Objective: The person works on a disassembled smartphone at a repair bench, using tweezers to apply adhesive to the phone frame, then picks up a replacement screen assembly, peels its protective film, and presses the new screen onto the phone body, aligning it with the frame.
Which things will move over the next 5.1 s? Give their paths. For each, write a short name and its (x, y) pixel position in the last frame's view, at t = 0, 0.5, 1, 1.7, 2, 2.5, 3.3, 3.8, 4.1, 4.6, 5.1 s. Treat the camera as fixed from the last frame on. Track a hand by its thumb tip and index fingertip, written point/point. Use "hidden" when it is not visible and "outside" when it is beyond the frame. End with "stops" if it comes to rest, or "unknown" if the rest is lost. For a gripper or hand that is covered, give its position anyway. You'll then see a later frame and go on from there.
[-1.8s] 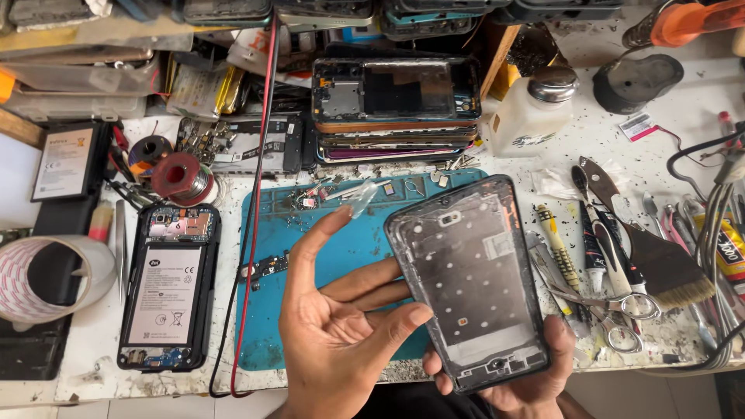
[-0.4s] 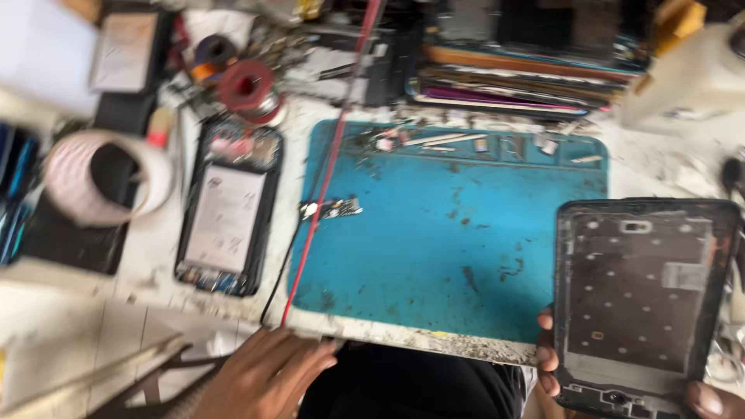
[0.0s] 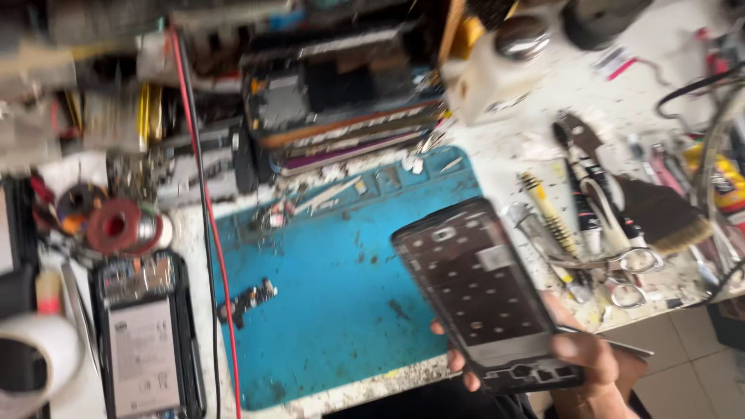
disassembled Vivo smartphone body: (483, 297) (404, 311) (310, 307) (347, 308) (365, 297) (371, 294) (360, 310) stops
metal tweezers: (617, 346) (529, 328) (409, 340) (476, 263) (473, 273) stops
yellow tape roll: hidden hidden hidden hidden hidden hidden (525, 128) (427, 309) (424, 333) (407, 344) (418, 348)
left hand: (327, 412)/(330, 380) (294, 351)/(304, 323) (267, 276)/(295, 272) (347, 351)/(309, 277) (366, 343)/(348, 251) (374, 344)/(355, 248) (403, 359)/(336, 250) (477, 372)/(350, 286) (454, 348)/(387, 346) (417, 338)/(424, 383) (433, 376)/(405, 330)
right hand: (562, 345)/(460, 288) (474, 356)/(442, 340) (389, 386)/(394, 357) (487, 271)/(459, 241) (526, 242)/(488, 208) unknown

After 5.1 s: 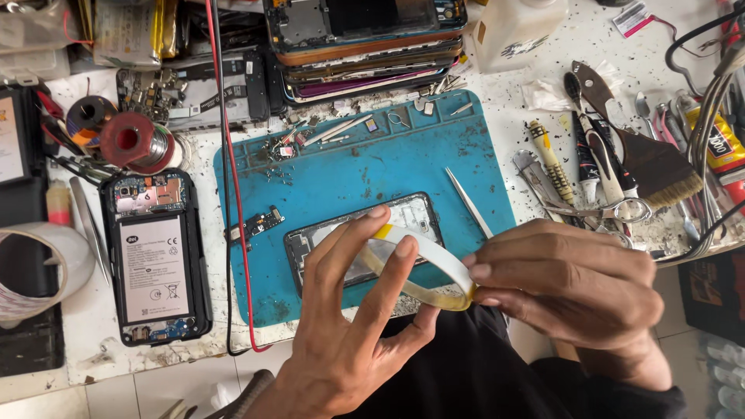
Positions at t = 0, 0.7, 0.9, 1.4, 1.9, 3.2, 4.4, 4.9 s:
yellow tape roll: (419, 268) (439, 290) (440, 297) (418, 322) (385, 359) (401, 350) (455, 354) (457, 362)
left hand: (428, 302)/(411, 242) (461, 357)/(395, 234) (466, 369)/(385, 223) (446, 377)/(407, 266) (403, 349)/(361, 278) (436, 363)/(372, 268) outside/(484, 333) outside/(471, 317)
right hand: (475, 292)/(488, 262) (492, 289)/(501, 266) (478, 274)/(504, 242) (498, 273)/(487, 272) (518, 218)/(508, 234) (477, 296)/(505, 271) (488, 317)/(519, 295) (490, 325)/(527, 305)

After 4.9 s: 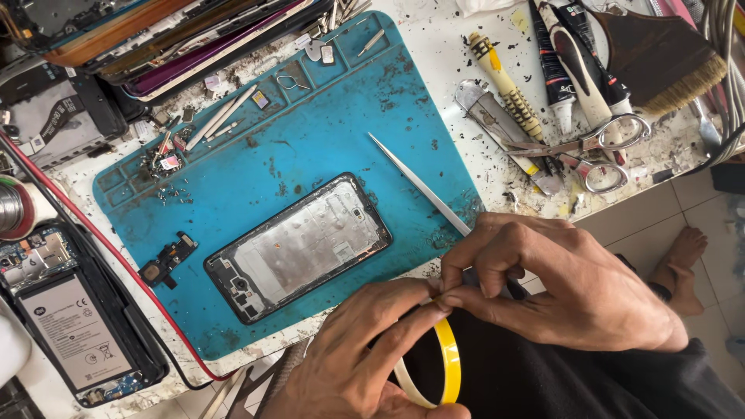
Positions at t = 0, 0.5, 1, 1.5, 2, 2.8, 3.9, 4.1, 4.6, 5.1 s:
metal tweezers: (426, 190) (426, 190) (426, 190) (426, 190) (426, 190) (426, 190) (407, 189) (462, 205) (569, 237) (520, 260)
yellow tape roll: (425, 358) (413, 366) (383, 371) (385, 389) (392, 404) (329, 347) hidden hidden hidden hidden
metal scissors: (584, 151) (584, 151) (593, 151) (656, 270) (488, 381) hidden hidden hidden hidden hidden
small piece of yellow tape: hidden hidden hidden hidden hidden (250, 279) (363, 210) (371, 212) (372, 215) (367, 211)
left hand: (466, 410)/(436, 300) (438, 414)/(424, 299) outside/(399, 301) outside/(405, 318) outside/(430, 346) (382, 415)/(223, 299) (421, 301)/(334, 227) (423, 299)/(360, 226) (425, 296)/(381, 238) (417, 297)/(370, 241)
right hand: (458, 308)/(496, 280) (617, 156)/(616, 123) (622, 177)/(629, 114) (596, 249)/(586, 192) outside/(459, 354) (617, 145)/(622, 126) (445, 209)/(443, 170) (483, 210)/(476, 186) (655, 251)/(617, 248) (522, 260)/(531, 246)

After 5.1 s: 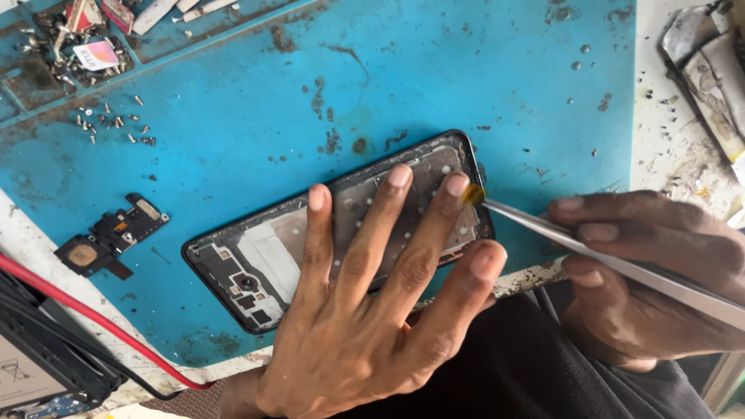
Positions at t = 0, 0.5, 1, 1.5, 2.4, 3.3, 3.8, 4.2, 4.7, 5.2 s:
metal tweezers: (623, 265) (615, 280) (613, 280) (607, 281) (606, 278) (636, 266) (618, 268) (612, 270) (626, 271) (594, 275)
small piece of yellow tape: (473, 194) (472, 198) (473, 201) (468, 198) (468, 193) (464, 191) (463, 188) (463, 225) (458, 232) (467, 199)
left hand: (484, 296)/(479, 246) (484, 310)/(476, 245) (481, 307)/(475, 245) (475, 293)/(470, 238) (481, 298)/(466, 228) (496, 309)/(415, 208) (455, 194)/(432, 181) (447, 215)/(431, 202) (448, 239)/(419, 223) (459, 212)/(439, 191)
right hand: (591, 249)/(611, 236) (568, 265)/(575, 265) (569, 262)/(534, 248) (553, 247)/(543, 221) (545, 254)/(563, 233) (609, 251)/(590, 248) (589, 251)/(568, 278) (596, 254)/(575, 295) (597, 246)/(599, 306) (558, 282)/(607, 261)

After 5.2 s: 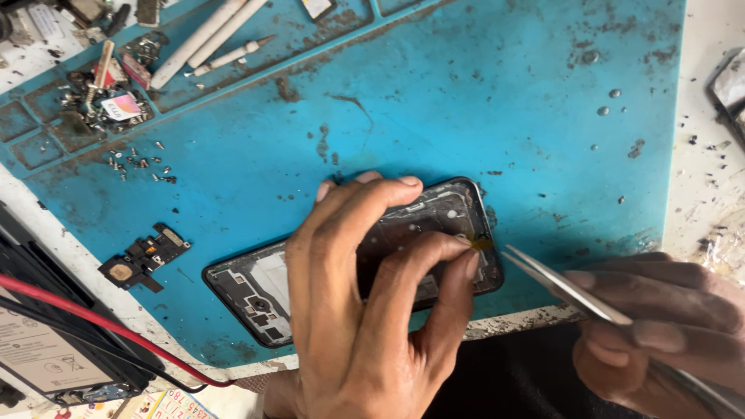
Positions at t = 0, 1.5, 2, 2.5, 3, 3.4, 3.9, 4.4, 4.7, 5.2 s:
disassembled Vivo smartphone body: (353, 262) (354, 262) (354, 263) (353, 264) (353, 264) (354, 266) (365, 281) (416, 391) outside (469, 356)
metal tweezers: (623, 322) (611, 326) (612, 328) (612, 330) (618, 318) (655, 294) (742, 283) (715, 267) outside (654, 273)
small piece of yellow tape: (480, 244) (477, 236) (475, 237) (475, 237) (476, 237) (413, 297) (389, 336) outside outside outside
left hand: (472, 253)/(449, 238) (464, 242)/(440, 231) (466, 241)/(438, 232) (464, 245)/(438, 231) (463, 247)/(439, 236) (476, 312)/(378, 274) (468, 323)/(361, 353) (543, 418)/outside outside outside
right hand: (587, 314)/(642, 305) (569, 310)/(569, 298) (567, 313)/(564, 305) (560, 310)/(559, 299) (585, 309)/(580, 297) (611, 290)/(665, 356) outside/(655, 221) outside/(700, 319) outside/(731, 363) (532, 381)/(565, 276)

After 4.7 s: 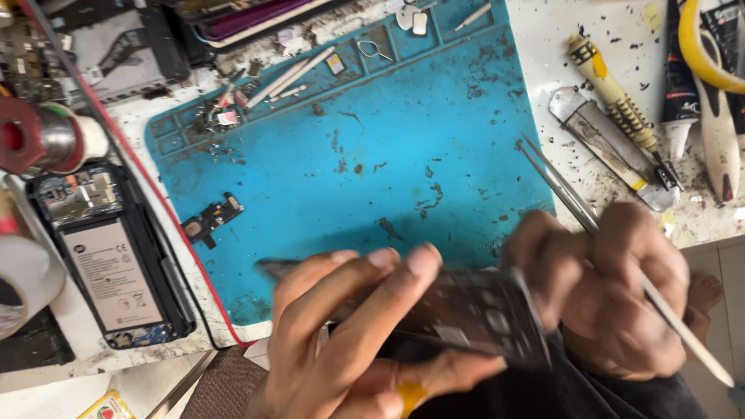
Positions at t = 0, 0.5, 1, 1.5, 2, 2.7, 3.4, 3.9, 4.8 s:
disassembled Vivo smartphone body: (407, 308) (430, 295) (456, 199) (476, 203) (458, 204) (461, 208) (466, 208) (468, 206) (473, 214)
metal tweezers: (623, 258) (538, 221) (518, 156) (535, 234) (551, 304) (514, 322) (523, 325) (508, 318) (525, 315)
small piece of yellow tape: (410, 396) (268, 358) (363, 286) (393, 254) (399, 252) (397, 250) (397, 252) (395, 251) (352, 279)
left hand: (483, 353)/(400, 360) outside/(259, 327) (350, 295)/(342, 289) (384, 264)/(372, 255) (394, 262)/(380, 255) (394, 260)/(375, 250) (394, 261)/(376, 250) (389, 258)/(373, 247) (343, 281)/(332, 273)
right hand: (624, 309)/(610, 293) (478, 325)/(485, 227) (483, 269)/(515, 213) (546, 313)/(570, 285) (528, 323)/(537, 297) (494, 309)/(474, 277) (493, 314)/(482, 284) (490, 301)/(481, 274) (498, 304)/(501, 287)

